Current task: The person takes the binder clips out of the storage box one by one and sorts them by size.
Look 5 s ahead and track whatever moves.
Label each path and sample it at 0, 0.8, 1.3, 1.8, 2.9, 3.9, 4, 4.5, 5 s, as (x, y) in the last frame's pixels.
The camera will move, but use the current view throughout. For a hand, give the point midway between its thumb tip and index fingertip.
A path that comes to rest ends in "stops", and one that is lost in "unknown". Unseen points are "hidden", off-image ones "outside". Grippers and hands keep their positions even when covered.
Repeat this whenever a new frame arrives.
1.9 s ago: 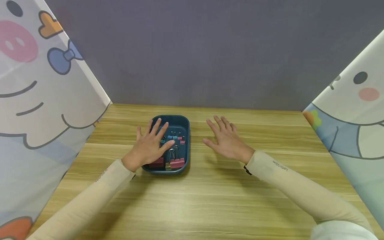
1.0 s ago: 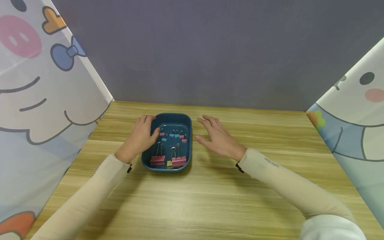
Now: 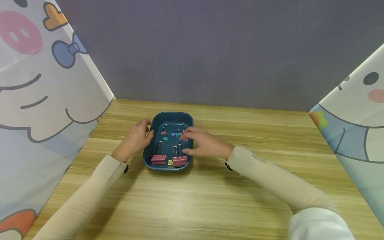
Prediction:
large pink binder clip: (180, 161) (180, 161) (178, 161) (177, 160) (194, 132) (203, 135) (203, 135) (201, 137) (201, 138)
right hand: (180, 148) (179, 161) (180, 164) (179, 164) (196, 136) (205, 136) (204, 137) stops

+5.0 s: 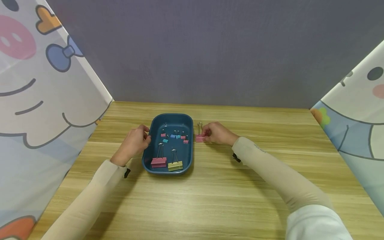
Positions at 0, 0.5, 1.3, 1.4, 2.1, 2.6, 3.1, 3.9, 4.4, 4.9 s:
large yellow binder clip: (175, 166) (175, 166) (175, 166) (175, 166) (175, 166) (175, 166) (173, 167) (173, 166) (172, 159) (179, 147)
right hand: (203, 140) (201, 135) (183, 146) (181, 149) (173, 167) (174, 169) (175, 169) (175, 168) (174, 162) (182, 150)

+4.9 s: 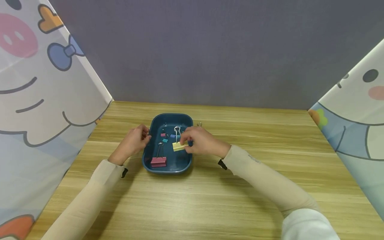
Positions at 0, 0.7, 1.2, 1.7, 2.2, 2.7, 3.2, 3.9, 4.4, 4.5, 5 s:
large yellow binder clip: (180, 146) (202, 133) (210, 132) (214, 132) (215, 137) (214, 138) stops
right hand: (182, 149) (205, 136) (215, 134) (219, 135) (220, 139) (217, 139) (217, 140) (210, 135) (199, 141) (197, 142) (184, 147)

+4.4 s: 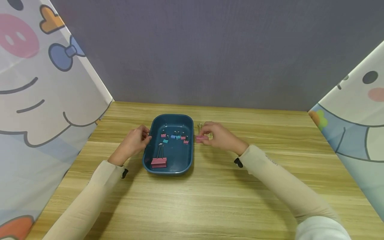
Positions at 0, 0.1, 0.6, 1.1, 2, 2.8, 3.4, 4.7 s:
large pink binder clip: (159, 163) (159, 163) (159, 163) (159, 163) (159, 163) (158, 163) (159, 163) (162, 154)
right hand: (200, 141) (197, 142) (184, 148) (177, 152) (163, 160) (160, 166) (161, 167) (166, 158)

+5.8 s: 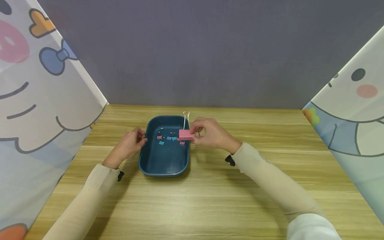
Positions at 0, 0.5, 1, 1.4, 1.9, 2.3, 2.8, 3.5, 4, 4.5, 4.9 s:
large pink binder clip: (187, 135) (211, 131) (221, 133) (224, 134) (226, 137) (225, 138) stops
right hand: (192, 139) (217, 134) (227, 136) (230, 137) (233, 139) (231, 142) (230, 142) (228, 138) (225, 138) (221, 137) (214, 137)

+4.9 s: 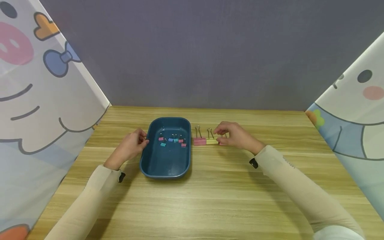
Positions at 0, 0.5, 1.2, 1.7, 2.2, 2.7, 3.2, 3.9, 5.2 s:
small teal binder clip: (163, 145) (163, 145) (163, 145) (163, 145) (163, 145) (163, 145) (162, 144) (162, 144) (173, 134)
right hand: (216, 139) (204, 138) (184, 139) (171, 142) (164, 146) (158, 147) (158, 147) (161, 147) (173, 137)

